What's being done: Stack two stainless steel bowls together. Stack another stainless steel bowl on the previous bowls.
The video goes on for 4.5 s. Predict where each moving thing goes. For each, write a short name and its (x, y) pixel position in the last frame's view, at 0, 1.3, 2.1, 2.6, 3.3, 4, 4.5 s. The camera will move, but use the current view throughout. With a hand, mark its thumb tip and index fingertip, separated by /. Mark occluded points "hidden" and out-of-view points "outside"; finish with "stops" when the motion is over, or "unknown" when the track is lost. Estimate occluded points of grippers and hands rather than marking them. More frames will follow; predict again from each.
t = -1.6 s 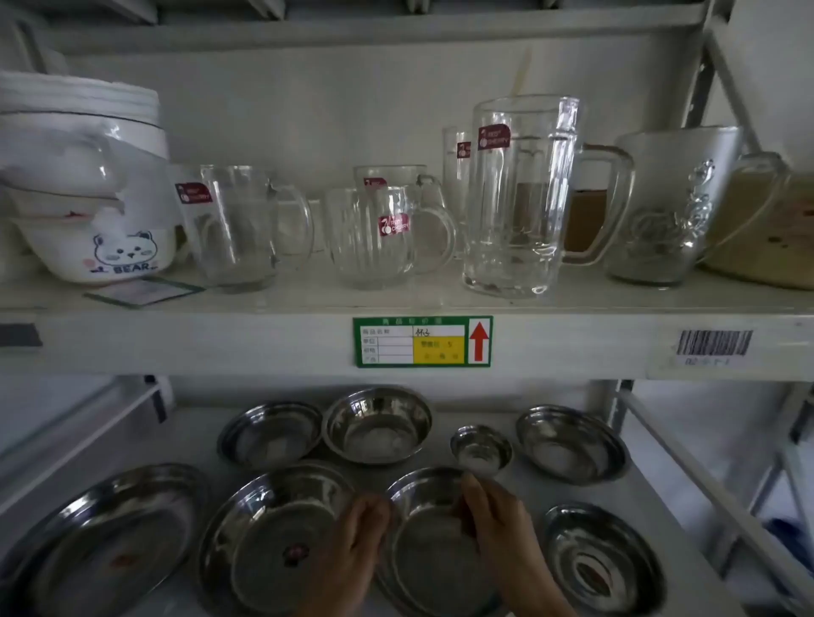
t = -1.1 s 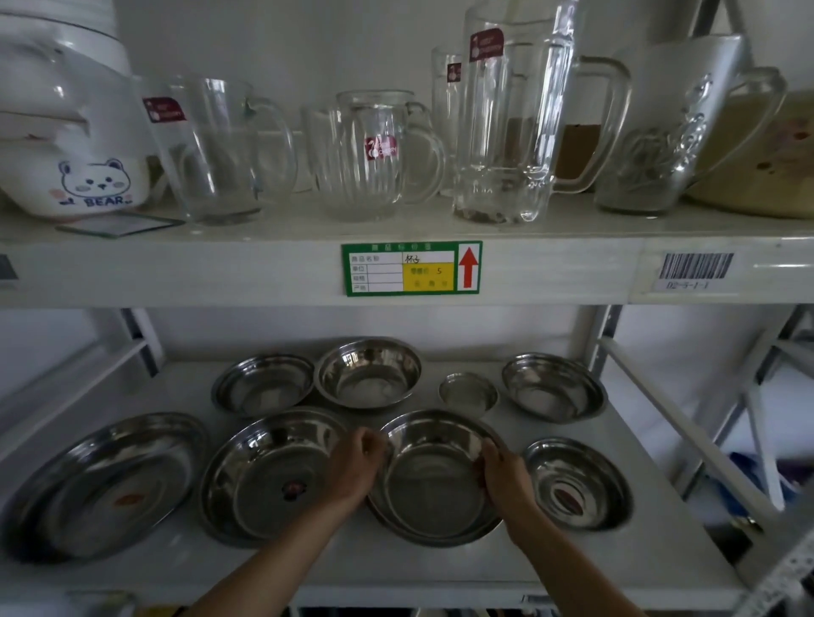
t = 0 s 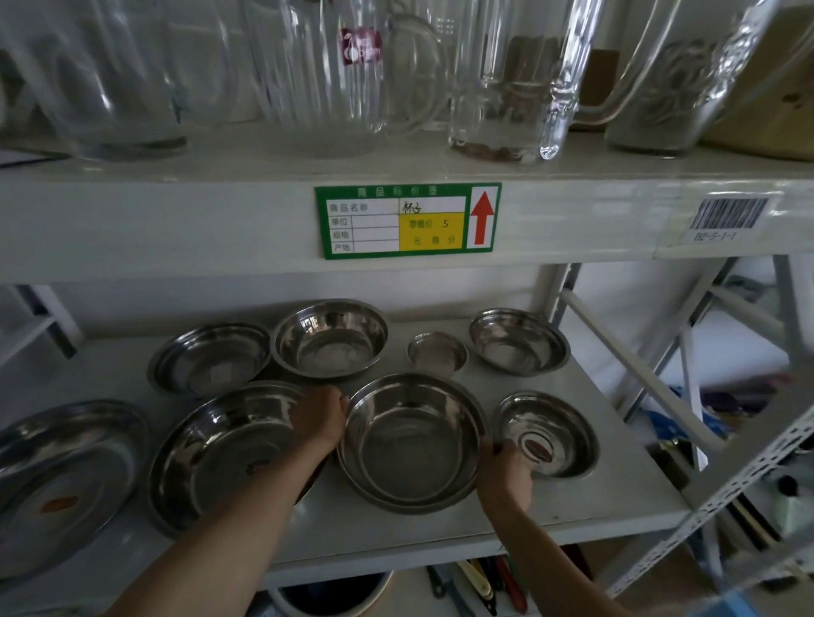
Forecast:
large plain stainless steel bowl: (412, 441) (285, 396) (241, 455) (249, 460) (256, 463) (272, 472) (272, 472)
left hand: (346, 394)/(335, 410) (177, 380)/(184, 385) (124, 466)/(133, 483) (137, 466)/(148, 486) (154, 466)/(146, 474) (264, 340)/(255, 359) (285, 347)/(281, 362)
right hand: (489, 441)/(485, 454) (371, 361)/(367, 370) (317, 402)/(316, 416) (325, 407)/(326, 419) (333, 414)/(333, 421) (366, 364)/(358, 381) (374, 354)/(369, 374)

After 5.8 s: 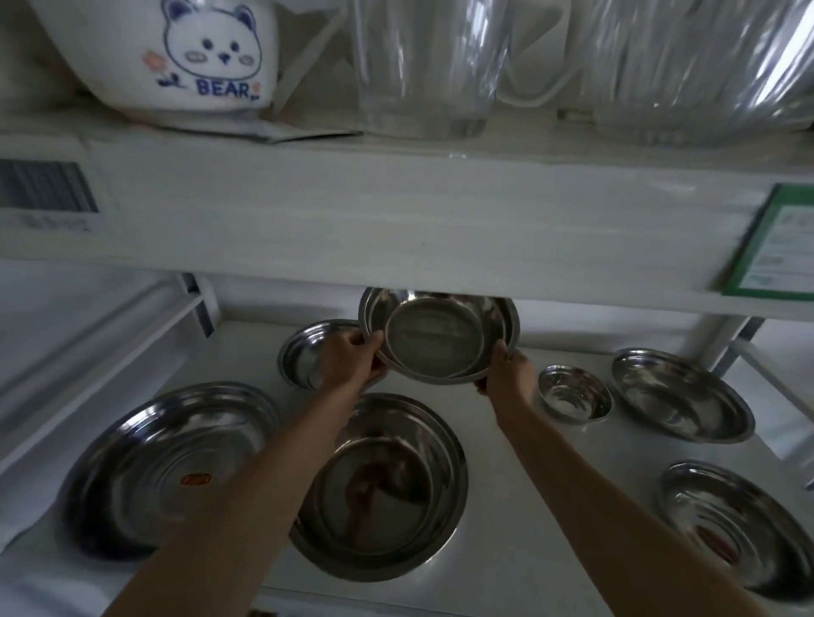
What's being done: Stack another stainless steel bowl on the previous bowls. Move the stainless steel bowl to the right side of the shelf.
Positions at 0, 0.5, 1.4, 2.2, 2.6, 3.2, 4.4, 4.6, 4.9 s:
deep shiny stainless steel bowl: (438, 331) (390, 380) (374, 478) (378, 481) (376, 481) (377, 473) stops
shallow steel bowl with white label: (312, 354) (312, 354) (312, 354) (312, 354) (312, 354) (312, 354) (334, 357) (335, 357) (349, 340)
left hand: (379, 333)/(376, 341) (322, 415)/(327, 426) (303, 516)/(302, 538) (319, 524)/(280, 521) (311, 528)/(302, 529) (289, 402)/(291, 406) (285, 361)/(275, 363) (285, 363)/(275, 365) (302, 349)/(297, 353)
right hand: (501, 340)/(481, 364) (461, 383)/(450, 413) (454, 468)/(452, 465) (453, 467)/(469, 444) (463, 464)/(458, 456) (438, 395)/(442, 388) (384, 373)/(387, 378) (385, 376)/(388, 377) (403, 360)/(403, 363)

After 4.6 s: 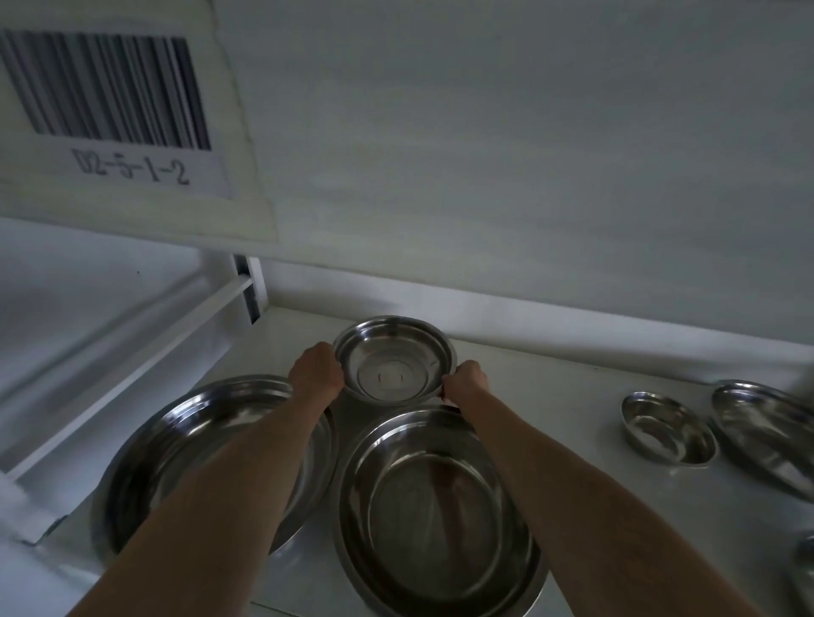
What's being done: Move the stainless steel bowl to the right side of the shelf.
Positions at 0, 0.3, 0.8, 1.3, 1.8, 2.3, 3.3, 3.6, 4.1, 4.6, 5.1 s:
shallow steel bowl with white label: (393, 360) (411, 343) (490, 334) (653, 359) outside outside (805, 445) (804, 445) outside outside (761, 515)
left hand: (337, 361)/(325, 361) (357, 347)/(350, 351) (423, 329)/(411, 323) (571, 343)/(553, 338) (720, 381)/(699, 379) (756, 409)/(727, 401) (717, 415)/(684, 410) (719, 413)/(677, 406) (748, 408)/(715, 417) (762, 406)/(736, 418) (657, 513)/(660, 525)
right hand: (444, 385)/(446, 386) (467, 370)/(464, 373) (561, 358)/(555, 360) (752, 387)/(742, 387) outside outside outside outside outside outside outside

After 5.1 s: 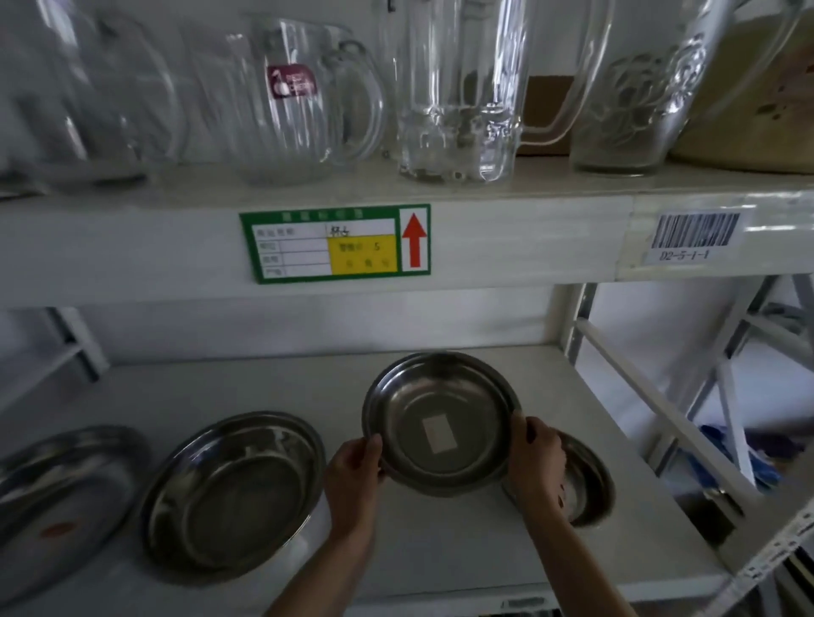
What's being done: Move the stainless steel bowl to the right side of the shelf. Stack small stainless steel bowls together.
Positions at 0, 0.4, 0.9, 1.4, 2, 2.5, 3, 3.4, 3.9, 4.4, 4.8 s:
shallow steel bowl with white label: (441, 421) (408, 490) (402, 502) stops
tiny stainless steel bowl: (440, 383) (440, 383) (440, 383) (440, 383) (440, 383) (440, 383) (440, 383) (441, 385) (465, 367) (577, 381) (647, 436)
left hand: (378, 440)/(383, 448) (344, 503)/(352, 520) (340, 524)/(347, 525) (338, 526)/(341, 535) (350, 513)/(353, 538) (406, 454)/(414, 468) (401, 415)/(412, 417) (395, 413)/(405, 416) (416, 405)/(430, 406) (460, 413)/(475, 416) (505, 426)/(519, 434)
right hand: (520, 415)/(510, 444) (489, 478)/(481, 505) (479, 492)/(470, 518) (479, 490)/(469, 520) (522, 469)/(509, 505) (531, 407)/(528, 434) (471, 387)/(469, 400) (457, 398)/(459, 405) (484, 391)/(481, 390) (604, 405)/(596, 413) (688, 462)/(688, 462)

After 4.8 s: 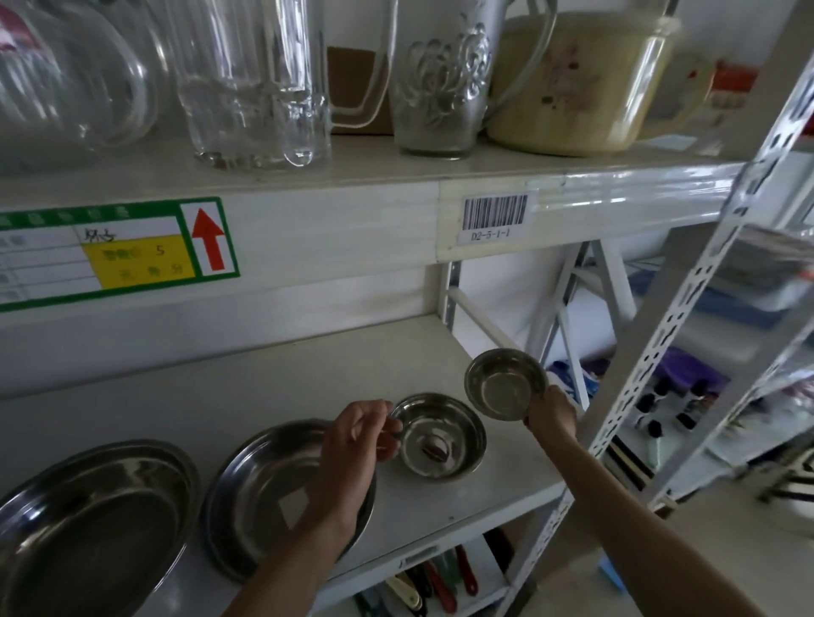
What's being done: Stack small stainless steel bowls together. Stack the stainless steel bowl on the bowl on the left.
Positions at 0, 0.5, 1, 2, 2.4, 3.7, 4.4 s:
tiny stainless steel bowl: (505, 384) (513, 407) (514, 416) (508, 432) (508, 435) (469, 457) hidden
left hand: (380, 405)/(394, 410) (390, 408)/(402, 415) (385, 410)/(398, 418) (381, 413)/(393, 419) (386, 406)/(399, 414) (58, 501)/(69, 501) outside
right hand: (537, 398)/(538, 398) (543, 417)/(541, 430) (539, 437)/(540, 442) (537, 453)/(532, 458) (539, 436)/(547, 447) (178, 429)/(206, 438) (171, 450)/(187, 463)

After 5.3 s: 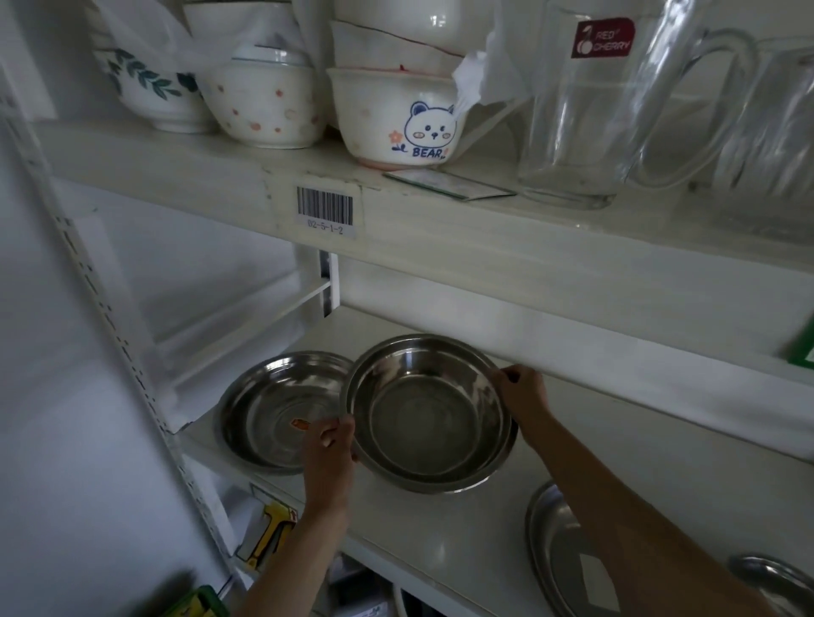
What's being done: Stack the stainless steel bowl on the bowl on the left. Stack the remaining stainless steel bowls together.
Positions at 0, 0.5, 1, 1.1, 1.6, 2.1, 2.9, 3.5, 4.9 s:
deep shiny stainless steel bowl: (430, 412) (325, 387) (299, 402) (299, 404) (295, 406) (296, 409) (313, 414) (389, 448) (403, 463)
wide steel dish with orange sticker: (285, 411) (285, 411) (285, 411) (285, 411) (285, 411) (285, 411) (296, 459) (377, 513) (363, 521)
left hand: (353, 414)/(359, 442) (243, 389)/(249, 403) (220, 401)/(229, 414) (220, 405)/(228, 417) (215, 408)/(222, 418) (221, 406)/(219, 413) (240, 406)/(244, 429) (321, 417)/(321, 437) (556, 494)/(546, 482)
right hand: (492, 372)/(490, 379) (394, 351)/(395, 360) (364, 369)/(369, 382) (362, 372)/(368, 384) (363, 377)/(371, 382) (361, 379)/(375, 377) (392, 389)/(392, 405) (473, 442)/(468, 456) (708, 530)/(693, 536)

